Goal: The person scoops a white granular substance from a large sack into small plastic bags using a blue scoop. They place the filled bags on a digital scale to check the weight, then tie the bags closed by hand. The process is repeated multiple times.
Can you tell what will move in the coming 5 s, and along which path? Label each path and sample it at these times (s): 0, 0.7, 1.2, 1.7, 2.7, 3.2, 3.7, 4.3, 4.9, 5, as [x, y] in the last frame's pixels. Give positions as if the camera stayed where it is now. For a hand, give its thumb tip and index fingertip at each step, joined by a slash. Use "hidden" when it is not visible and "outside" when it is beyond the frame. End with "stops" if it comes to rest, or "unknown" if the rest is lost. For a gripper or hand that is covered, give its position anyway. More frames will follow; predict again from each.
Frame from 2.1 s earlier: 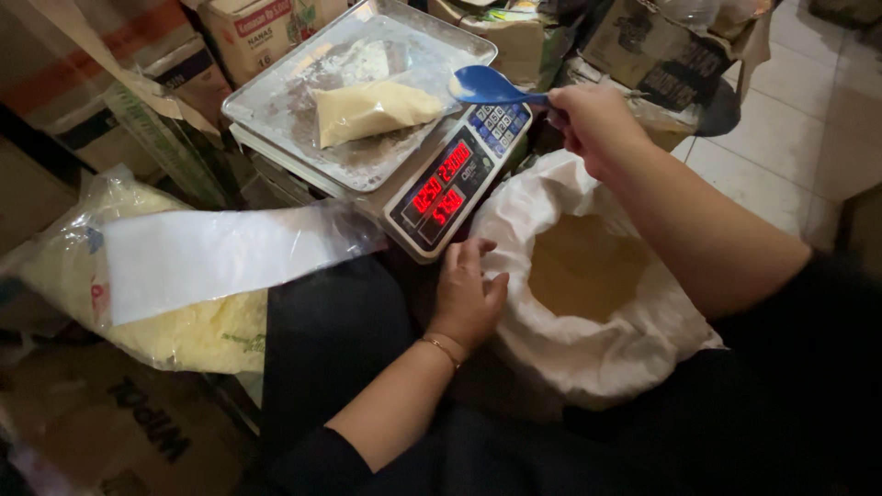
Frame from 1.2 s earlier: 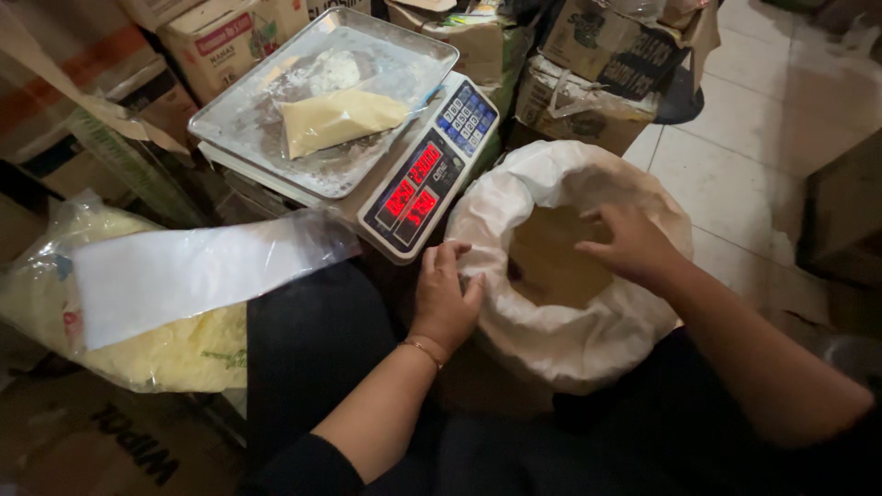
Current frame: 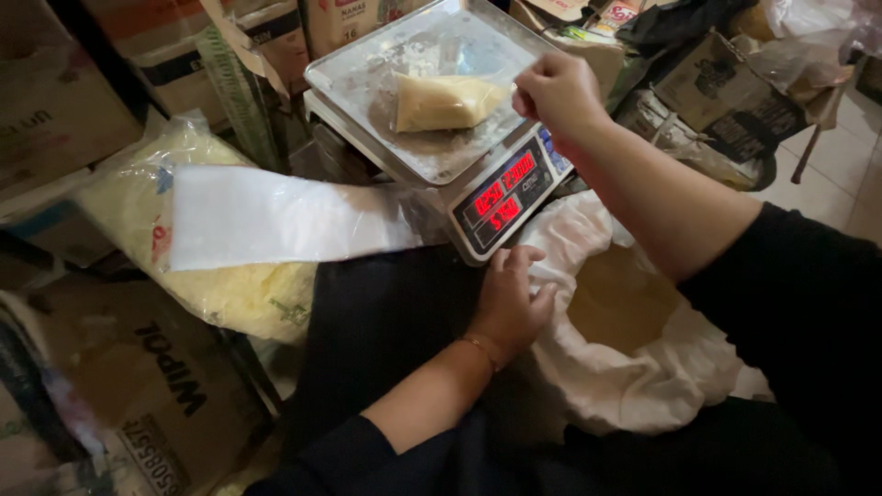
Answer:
small clear plastic bag of pale granules: [446, 102] [610, 220] [621, 285] [608, 323] [625, 345] [599, 362] [610, 362] [649, 333] stops
left hand: [550, 288]/[537, 254] [586, 159]/[568, 117] [681, 254]/[668, 251] [638, 281]/[625, 277] [691, 336]/[689, 301] [656, 350]/[653, 332] [680, 304]/[687, 316] [726, 300]/[728, 309] [686, 311]/[701, 324] [689, 318]/[706, 329]
right hand: [519, 72]/[523, 82] [700, 111]/[705, 100] [720, 287]/[733, 290] [700, 323]/[702, 327] [651, 326]/[640, 302] [648, 337]/[658, 335] [704, 312]/[691, 285] [657, 299]/[654, 292] [627, 304]/[627, 286] [631, 305]/[629, 287]

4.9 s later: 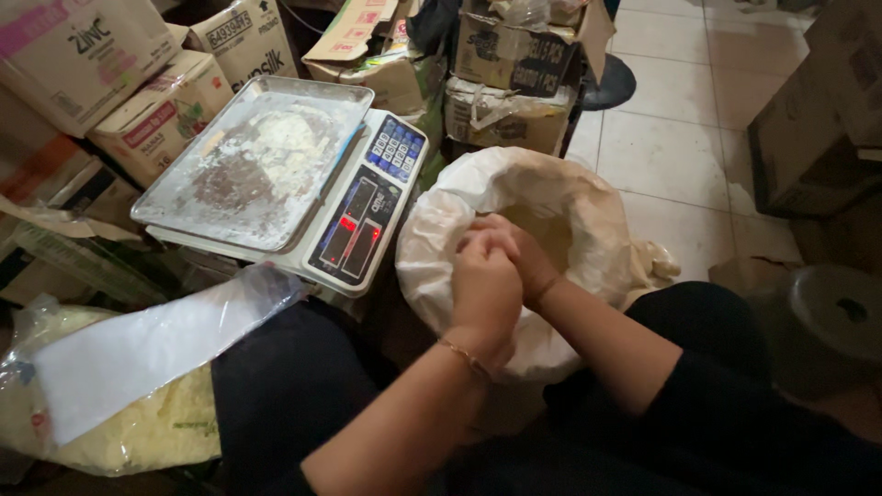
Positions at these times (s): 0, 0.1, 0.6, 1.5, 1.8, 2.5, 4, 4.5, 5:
small clear plastic bag of pale granules: [497, 274] [495, 274] [486, 271] [469, 280] [458, 279] [600, 133] [479, 290] [472, 310] [479, 301]
left hand: [499, 246]/[515, 251] [503, 251]/[519, 253] [497, 197]/[492, 169] [491, 220]/[495, 243] [489, 222]/[484, 236] [507, 134]/[515, 134] [471, 241]/[473, 236] [477, 264]/[466, 245] [478, 257]/[469, 246]
right hand: [473, 263]/[466, 248] [475, 262]/[467, 248] [484, 210]/[475, 210] [497, 223]/[497, 207] [506, 217]/[512, 230] [509, 163]/[500, 179] [478, 247]/[481, 231] [486, 267]/[482, 262] [486, 267]/[486, 255]

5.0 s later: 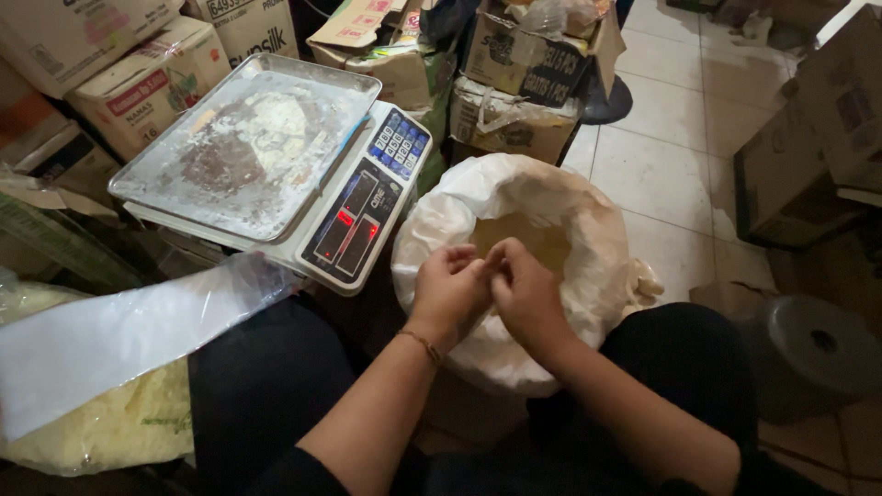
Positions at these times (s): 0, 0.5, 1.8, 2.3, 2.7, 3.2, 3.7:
small clear plastic bag of pale granules: [482, 309] [472, 324] [533, 286] [561, 289] [679, 261] [631, 280] [631, 280]
left hand: [485, 264]/[476, 251] [480, 267]/[473, 253] [526, 257]/[535, 263] [555, 224]/[568, 227] [557, 276]/[551, 272] [542, 281]/[535, 281] [509, 276]/[504, 272]
right hand: [495, 275]/[496, 263] [487, 279]/[495, 270] [534, 224]/[531, 244] [577, 284]/[554, 282] [685, 258]/[675, 268] [644, 308]/[646, 304] [647, 288]/[642, 278]

